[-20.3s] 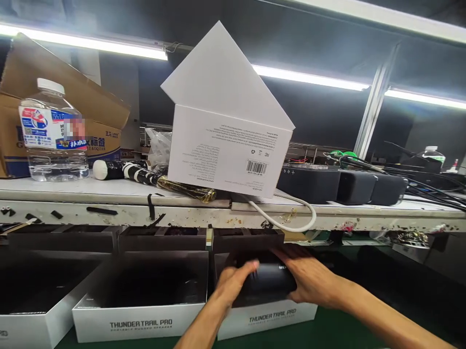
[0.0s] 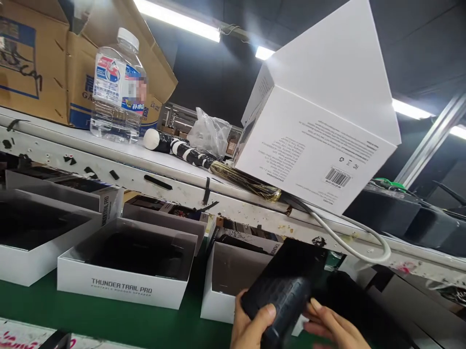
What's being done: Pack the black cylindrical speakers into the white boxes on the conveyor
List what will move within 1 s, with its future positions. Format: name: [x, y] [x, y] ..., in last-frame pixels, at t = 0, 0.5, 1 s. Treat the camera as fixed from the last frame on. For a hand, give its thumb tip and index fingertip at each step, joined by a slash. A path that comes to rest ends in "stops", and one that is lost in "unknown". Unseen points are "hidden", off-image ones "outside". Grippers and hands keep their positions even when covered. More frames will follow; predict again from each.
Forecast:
black cylindrical speaker: [284, 289] [275, 295] [261, 267]
open white speaker box: [240, 283] [240, 283] [252, 286]
left hand: [269, 306]/[258, 287] [260, 334]/[259, 285] [214, 275]/[207, 262]
right hand: [321, 295]/[301, 302] [301, 318]/[272, 258] [272, 281]/[254, 249]

